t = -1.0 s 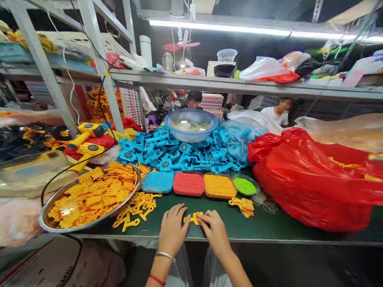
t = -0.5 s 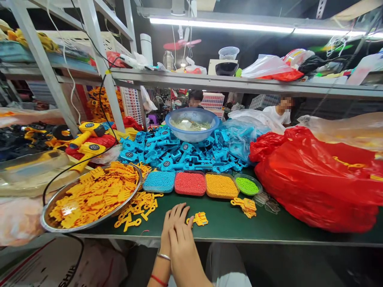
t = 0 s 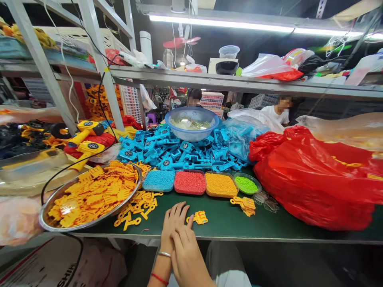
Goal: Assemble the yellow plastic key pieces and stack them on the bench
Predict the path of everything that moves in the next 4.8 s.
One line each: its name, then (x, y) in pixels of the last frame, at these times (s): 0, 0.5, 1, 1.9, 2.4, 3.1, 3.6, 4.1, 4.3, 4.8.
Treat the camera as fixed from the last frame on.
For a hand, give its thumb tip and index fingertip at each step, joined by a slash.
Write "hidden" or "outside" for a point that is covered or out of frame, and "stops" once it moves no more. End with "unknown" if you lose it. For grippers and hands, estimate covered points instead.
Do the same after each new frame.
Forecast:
right hand: (177, 246)/(167, 237) (228, 204)/(222, 200) (224, 186)/(222, 187) (202, 212)/(200, 216) (233, 180)/(231, 181) (246, 182)/(244, 184) (202, 211)/(200, 216) (201, 214)/(195, 215) (205, 206)/(200, 204) (200, 213)/(197, 211)

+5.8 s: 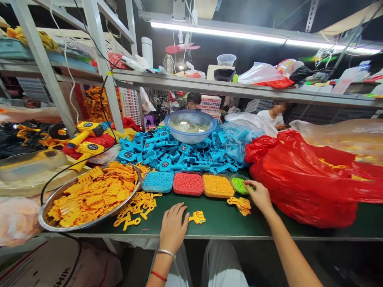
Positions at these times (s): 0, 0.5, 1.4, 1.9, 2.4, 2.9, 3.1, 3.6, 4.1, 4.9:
clear plastic cover: hidden hidden (266, 206) (214, 221) (216, 218) (209, 216) (204, 217) (200, 217) hidden hidden
left hand: (186, 212)/(188, 207) (187, 212)/(188, 207) (187, 213)/(188, 208) (185, 212)/(188, 207) (185, 212)/(188, 207) (186, 212)/(189, 207) (186, 212)/(189, 207) (191, 217)/(190, 206) (191, 219)/(194, 209) (193, 227)/(201, 213)
right hand: (246, 183)/(244, 182) (256, 207)/(255, 197) (262, 205)/(265, 199) (219, 228)/(213, 218) (217, 223)/(210, 211) (209, 220)/(206, 208) (204, 222)/(198, 210) (198, 221)/(193, 218) (196, 224)/(191, 218) (200, 222)/(192, 216)

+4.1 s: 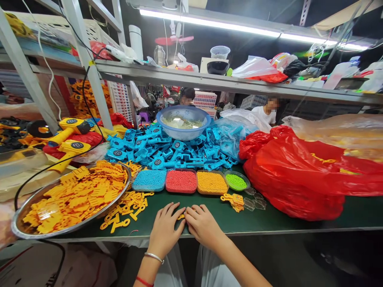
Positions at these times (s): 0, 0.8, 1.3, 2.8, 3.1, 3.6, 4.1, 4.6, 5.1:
yellow plastic key piece: (183, 215) hidden hidden (184, 205) (184, 205) (184, 205) (184, 205) hidden hidden
left hand: (183, 218)/(186, 208) (185, 227)/(193, 212) (183, 220)/(189, 204) (179, 214)/(183, 202) (182, 216)/(183, 202) stops
right hand: (189, 223)/(183, 218) (192, 221)/(184, 215) (188, 223)/(182, 205) (183, 215)/(184, 213) (187, 215)/(190, 221) (191, 223)/(194, 236) (185, 219)/(188, 228) (183, 207)/(182, 205) (182, 208)/(181, 204)

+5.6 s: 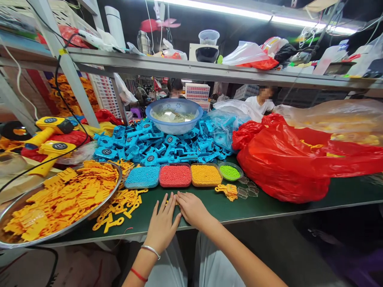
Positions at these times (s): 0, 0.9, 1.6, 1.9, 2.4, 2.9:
left hand: (179, 213)/(177, 196) (192, 206)/(190, 193) (152, 197)/(162, 188) (144, 201)/(151, 196) (144, 201)/(146, 201) (184, 201)/(185, 199)
right hand: (181, 206)/(175, 198) (192, 199)/(185, 196) (193, 204)/(187, 199) (192, 204)/(186, 198) (192, 202)/(187, 197) (189, 210)/(185, 202)

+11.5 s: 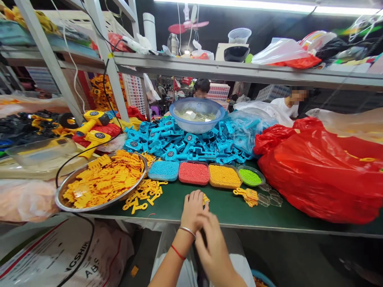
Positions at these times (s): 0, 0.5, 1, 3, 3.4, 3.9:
left hand: (205, 202)/(204, 195) (205, 203)/(205, 194) (203, 200)/(204, 191) (238, 216)/(238, 211) (241, 225)/(238, 216) (206, 205)/(211, 202)
right hand: (196, 236)/(188, 228) (198, 244)/(189, 226) (213, 196)/(210, 196) (215, 202)/(210, 193) (212, 196)/(208, 195) (213, 196)/(207, 194)

